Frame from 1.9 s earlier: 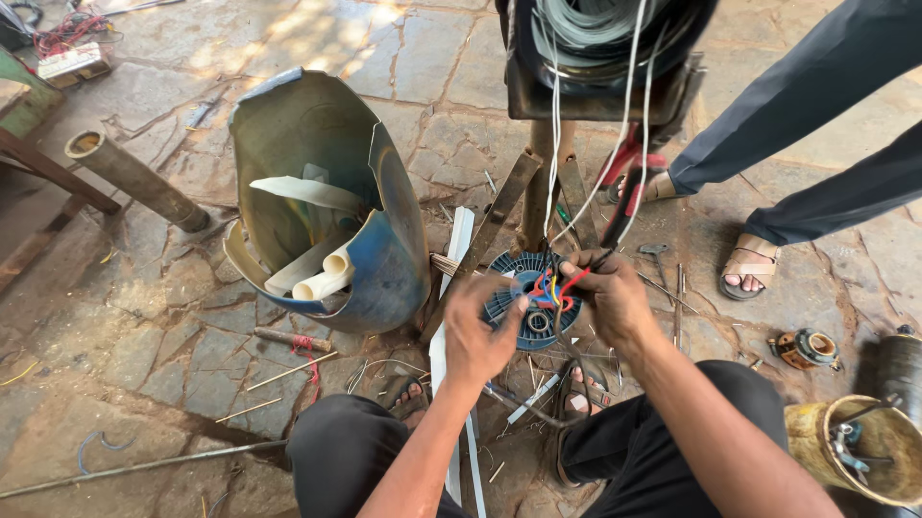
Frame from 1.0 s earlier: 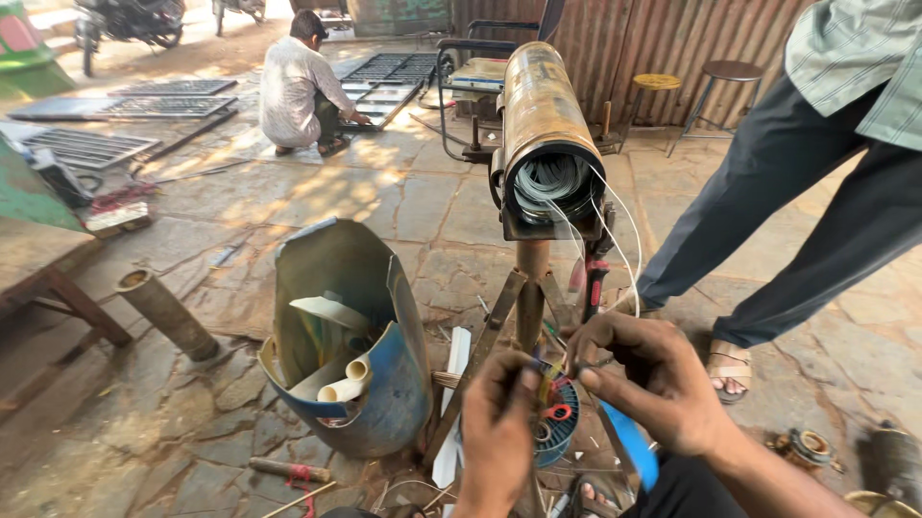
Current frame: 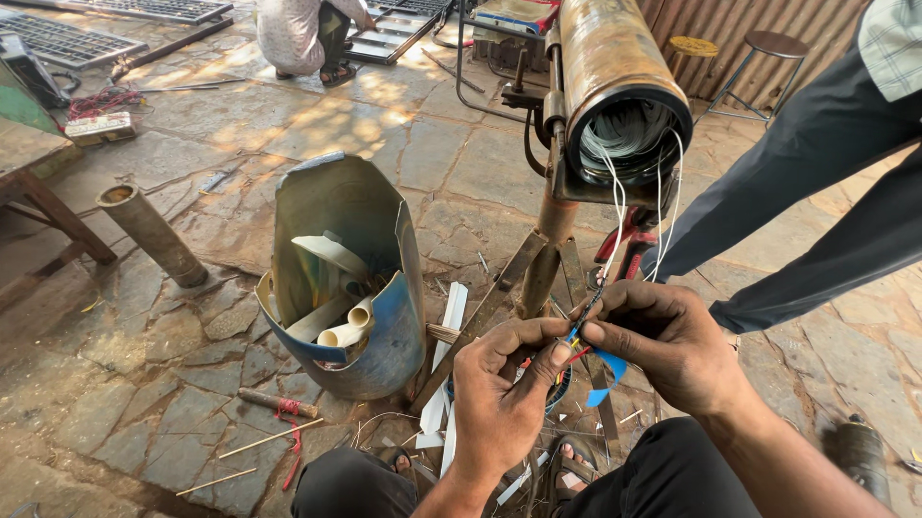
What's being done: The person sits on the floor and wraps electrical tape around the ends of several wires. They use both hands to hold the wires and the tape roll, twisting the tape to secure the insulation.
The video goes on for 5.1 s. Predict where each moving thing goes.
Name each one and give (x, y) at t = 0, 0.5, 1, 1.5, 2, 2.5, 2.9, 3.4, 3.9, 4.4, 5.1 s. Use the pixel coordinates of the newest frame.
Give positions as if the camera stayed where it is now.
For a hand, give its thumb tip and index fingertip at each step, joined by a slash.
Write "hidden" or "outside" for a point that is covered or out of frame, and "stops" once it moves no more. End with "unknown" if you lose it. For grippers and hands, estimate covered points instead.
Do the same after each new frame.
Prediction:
cable with red, yellow and blue wires spliced to white leads: (573, 345) (570, 364) (554, 361) (561, 339) (542, 335) (551, 338) (538, 330) (547, 336) (544, 333) (540, 322) (542, 322)
black electrical tape roll with blue backing: (608, 368) (606, 379) (589, 417) (546, 289) (552, 299) (559, 310) (559, 323) (558, 342) (585, 268) (574, 282) (555, 306)
left hand: (566, 344)/(564, 327) (564, 352)/(563, 337) (557, 349)/(555, 343) (546, 329)/(548, 314) (531, 330)/(539, 315) (539, 326)/(539, 314) (531, 325)/(542, 321) (543, 318)/(543, 311) (531, 324)/(539, 314) (532, 312)/(543, 304) (539, 304)/(539, 298)
right hand: (599, 333)/(593, 318) (600, 333)/(601, 311) (614, 376)/(592, 362) (548, 287)/(530, 271) (605, 357)/(589, 340) (544, 285)/(506, 253) (589, 354)/(583, 335) (559, 297)/(497, 263) (587, 229)/(587, 222) (546, 268)/(510, 214) (570, 273)/(513, 224)

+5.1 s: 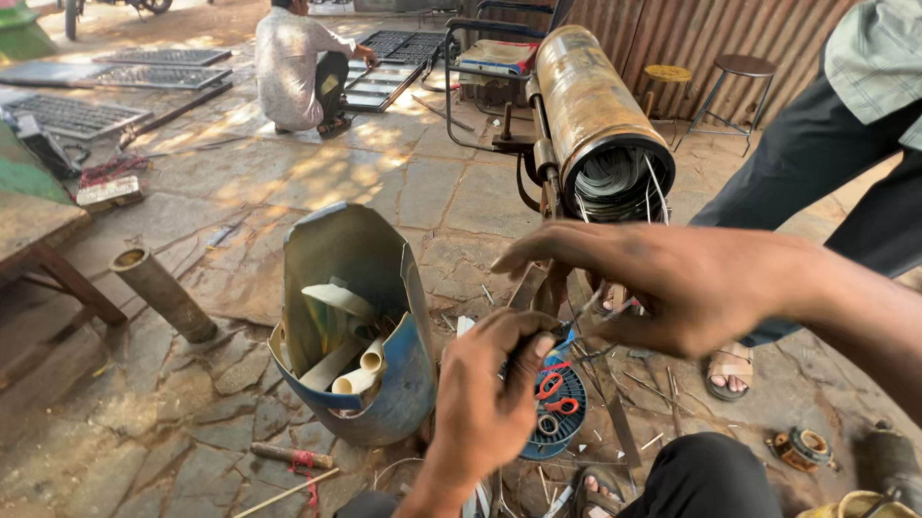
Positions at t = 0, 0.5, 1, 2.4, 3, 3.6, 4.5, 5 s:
cable with red, yellow and blue wires spliced to white leads: (553, 353) (548, 344) (549, 349) (529, 348) (532, 350) (532, 348) (532, 342) (528, 353)
black electrical tape roll with blue backing: (565, 337) (566, 255) hidden (548, 336) (553, 328) (525, 225) (517, 240) (565, 341)
left hand: (550, 335)/(549, 329) (535, 335)/(539, 320) (544, 325)/(550, 320) (523, 323)/(530, 321) (528, 329)/(530, 313) (525, 326)/(529, 307) (527, 323)/(533, 304) (528, 318)/(532, 315)
right hand: (576, 305)/(518, 262) (550, 261)/(551, 225) (563, 284)/(498, 218) (546, 323)/(529, 289) (526, 310)/(479, 266) (556, 248)/(547, 232) (529, 274)/(538, 265) (573, 325)/(547, 298)

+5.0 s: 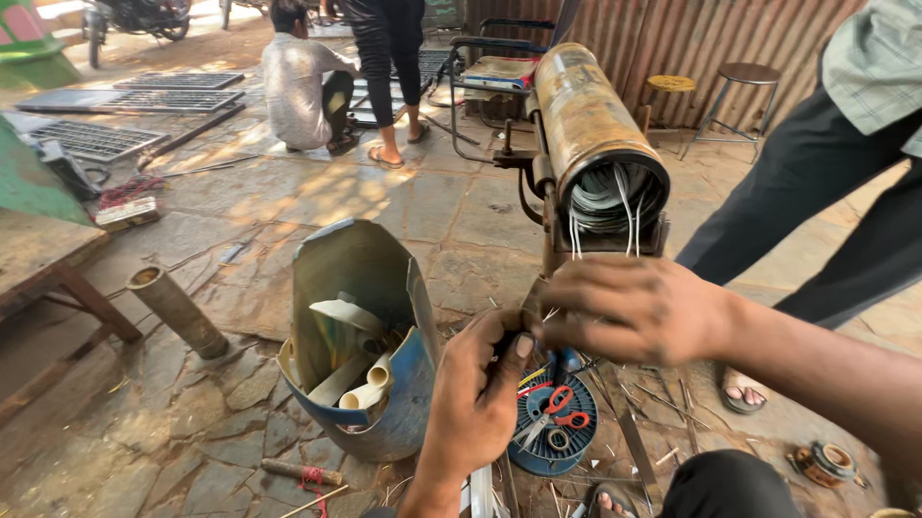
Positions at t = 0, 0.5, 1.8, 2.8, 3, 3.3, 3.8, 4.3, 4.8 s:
cable with red, yellow and blue wires spliced to white leads: (533, 370) (534, 371) (538, 371) (594, 381) (633, 367) stops
black electrical tape roll with blue backing: (569, 358) (598, 362) (557, 359) (732, 390) (681, 424) (667, 437) (649, 433) (635, 423) (709, 385)
left hand: (531, 335)/(536, 332) (528, 341)/(536, 334) (536, 340)/(546, 331) (621, 367)/(608, 355) (588, 369)/(579, 360) (673, 451)/(645, 429) (662, 450)/(646, 438) (647, 430)/(633, 429) (651, 487)/(607, 459)
right hand: (577, 342)/(550, 315) (600, 355)/(558, 330) (582, 331)/(530, 295) (739, 343)/(740, 327) (682, 386)/(692, 373) (659, 416)/(663, 398) (652, 413)/(646, 398) (647, 442)/(637, 420) (724, 372)/(717, 365)

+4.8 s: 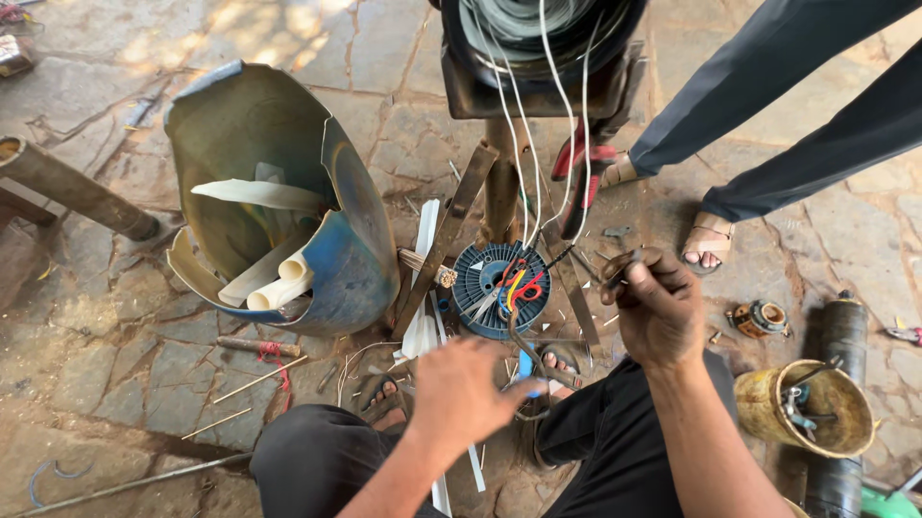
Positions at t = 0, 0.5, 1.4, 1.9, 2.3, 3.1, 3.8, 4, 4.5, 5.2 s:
cable with red, yellow and blue wires spliced to white leads: (517, 289) (538, 339) (531, 374) (506, 331) (518, 348) (528, 409) (520, 405) (505, 432) (527, 449) (530, 470)
black electrical tape roll with blue backing: (617, 282) (599, 305) (630, 341) (580, 336) (548, 333) (592, 422) (542, 331) (547, 344) (561, 382) (584, 445)
left hand: (540, 387)/(501, 361) (538, 368)/(509, 364) (512, 384)/(504, 370) (486, 344)/(485, 332) (510, 364)/(504, 321) (512, 413)/(515, 400) (512, 410)/(516, 379) (512, 437)/(526, 407) (521, 450)/(532, 438) (528, 464)/(547, 444)
right hand: (635, 268)/(629, 260) (601, 346)/(602, 331) (728, 360)/(698, 361) (565, 324)/(567, 315) (548, 352)/(546, 338) (552, 410)/(551, 407) (575, 331)/(567, 318) (519, 463)/(448, 383) (648, 402)/(634, 362) (642, 470)/(633, 461)

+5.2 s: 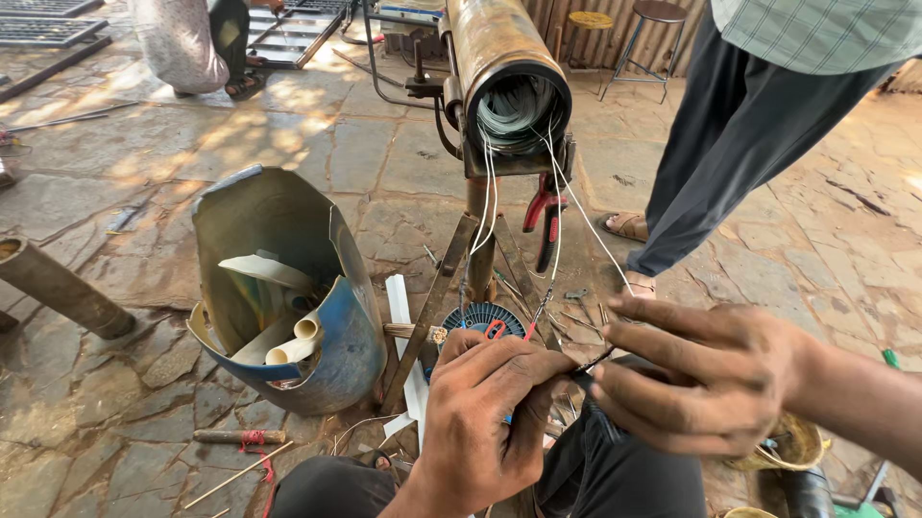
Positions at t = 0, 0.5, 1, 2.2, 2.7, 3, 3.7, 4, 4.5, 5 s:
cable with red, yellow and blue wires spliced to white leads: (565, 371) (558, 360) (553, 348) (552, 362) (549, 344) (545, 360) (547, 354) (548, 339) (531, 351) (534, 324)
black electrical tape roll with blue backing: (594, 388) (568, 325) (547, 272) hidden hidden hidden hidden (569, 305) (542, 291) (521, 279)
left hand: (560, 383)/(572, 357) (548, 372)/(560, 349) (536, 383)/(548, 337) (552, 373)/(552, 357) (517, 363)/(537, 326) (545, 361)/(548, 349) (553, 362)/(544, 348) (531, 349)/(537, 333) (546, 361)/(535, 345) (512, 359)/(526, 314)
right hand: (638, 401)/(630, 384) (587, 353)/(523, 301) (575, 299)/(570, 286) (600, 374)/(580, 361) (540, 310)/(516, 290) (603, 377)/(583, 363) (591, 327)/(533, 290) (586, 292)/(566, 291) (585, 342)/(540, 310) (540, 310)/(542, 293)

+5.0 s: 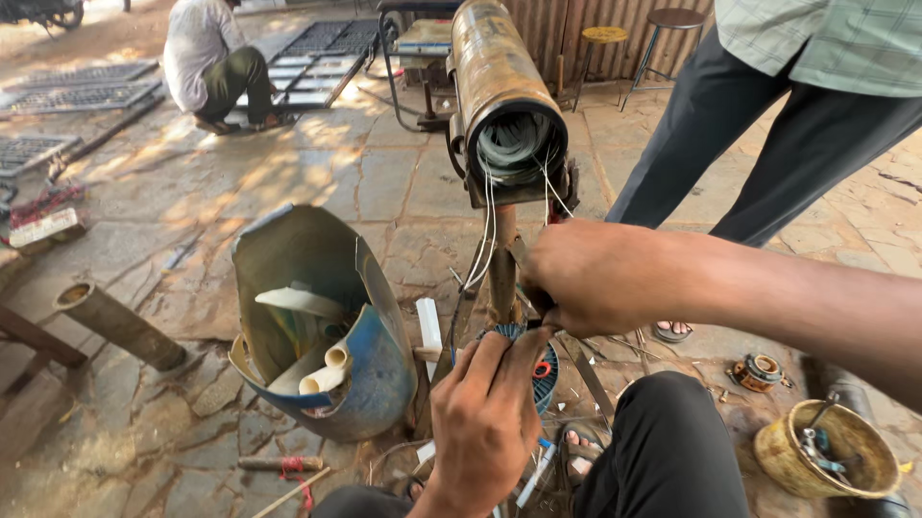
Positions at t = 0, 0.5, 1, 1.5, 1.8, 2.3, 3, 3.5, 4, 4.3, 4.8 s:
cable with red, yellow and blue wires spliced to white leads: (545, 337) (546, 361) (554, 385) (522, 362) (568, 387) (576, 331) (569, 354) (564, 347) (556, 344) stops
black electrical tape roll with blue backing: (533, 294) hidden hidden hidden hidden hidden (599, 344) (587, 341) (572, 340) (573, 340) hidden
left hand: (524, 372)/(536, 328) (548, 361)/(549, 357) (567, 371)/(563, 360) (504, 309)/(473, 298) (549, 335)/(557, 347) (556, 352)/(558, 305) (585, 357)/(570, 336) (576, 346)/(569, 340) (554, 345)/(544, 326) (555, 348)/(552, 332) (552, 353)/(552, 341)
right hand: (553, 323)/(555, 307) (599, 372)/(580, 344) (761, 270)/(714, 249) (589, 345)/(579, 335) (640, 347)/(626, 338) (677, 348)/(666, 342) (598, 327)/(608, 329) (589, 355)/(590, 338) (566, 351)/(568, 349) (571, 355)/(573, 353) (594, 346)/(599, 334)

